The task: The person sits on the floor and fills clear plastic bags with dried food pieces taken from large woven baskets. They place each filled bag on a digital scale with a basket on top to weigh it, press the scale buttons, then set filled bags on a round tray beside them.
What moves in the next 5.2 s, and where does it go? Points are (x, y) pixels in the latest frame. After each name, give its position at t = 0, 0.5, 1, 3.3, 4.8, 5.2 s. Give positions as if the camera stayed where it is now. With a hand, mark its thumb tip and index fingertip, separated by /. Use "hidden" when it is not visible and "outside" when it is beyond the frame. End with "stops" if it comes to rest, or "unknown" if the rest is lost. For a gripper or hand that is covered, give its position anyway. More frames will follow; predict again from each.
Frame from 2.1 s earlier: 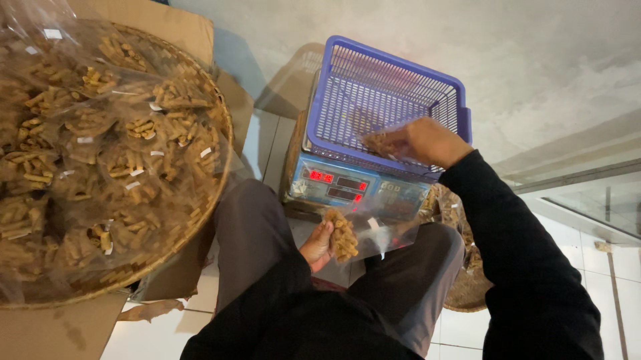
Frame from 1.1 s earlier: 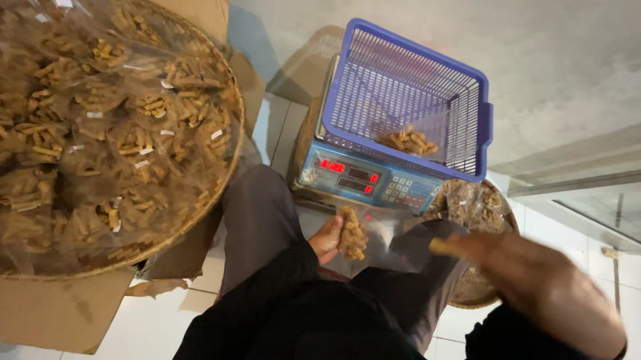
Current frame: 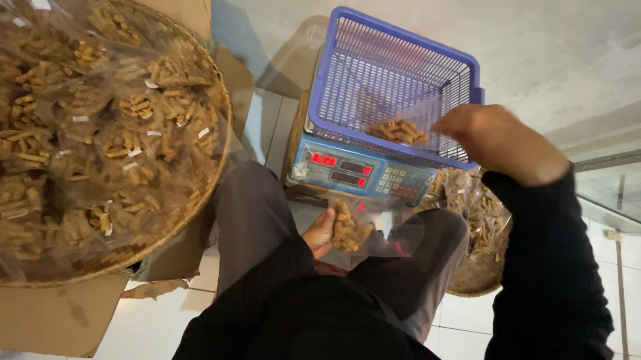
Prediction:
left hand: (327, 208)/(350, 212) (330, 211)/(353, 211) (330, 210)/(352, 210) outside outside (92, 78)/(77, 50)
right hand: (451, 135)/(436, 129) (418, 141)/(400, 136) (436, 141)/(423, 138) unknown

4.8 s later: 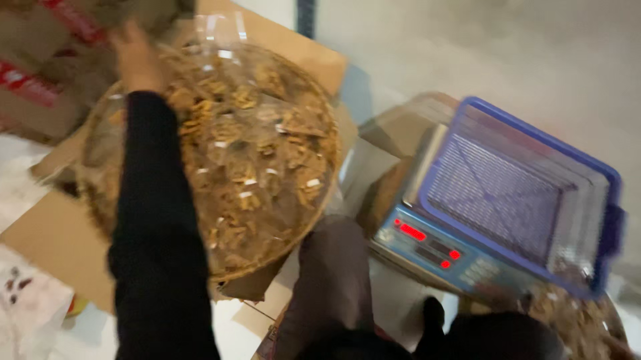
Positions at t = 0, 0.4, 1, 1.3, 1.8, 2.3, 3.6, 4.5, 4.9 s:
clear bag of dried food sticks: hidden (578, 260) (512, 228) (512, 230) (512, 230) (512, 230) (512, 230) (502, 317) (440, 315)
clear bag of dried food sticks: hidden hidden hidden hidden hidden hidden outside (618, 239) (528, 223)
left hand: (160, 53)/(135, 8) (255, 128)/(254, 108) (412, 306)/(421, 296) (385, 318)/(394, 308) (374, 319)/(380, 307) (369, 317)/(373, 304) (456, 271)/(474, 262) (465, 295)/(486, 302) (417, 333)/(422, 330)

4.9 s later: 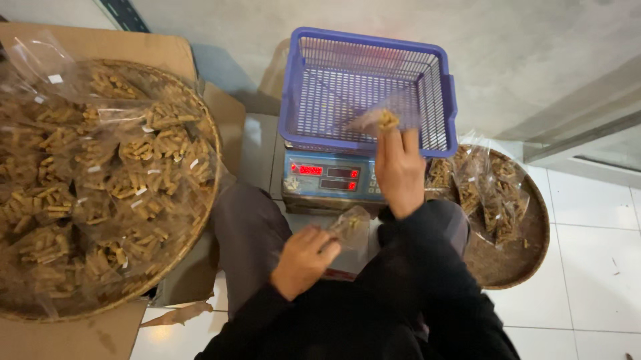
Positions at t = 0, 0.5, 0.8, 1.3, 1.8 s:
clear bag of dried food sticks: (350, 228) (354, 240) (356, 247) (348, 226) (331, 221)
left hand: (332, 251)/(334, 246) (337, 261)/(342, 258) (340, 263)/(346, 258) (324, 235)/(304, 209) (318, 227)/(325, 216)
right hand: (382, 134)/(386, 131) (403, 219)/(402, 207) (370, 256)/(363, 243) (362, 241)/(355, 230) (403, 231)/(397, 228)

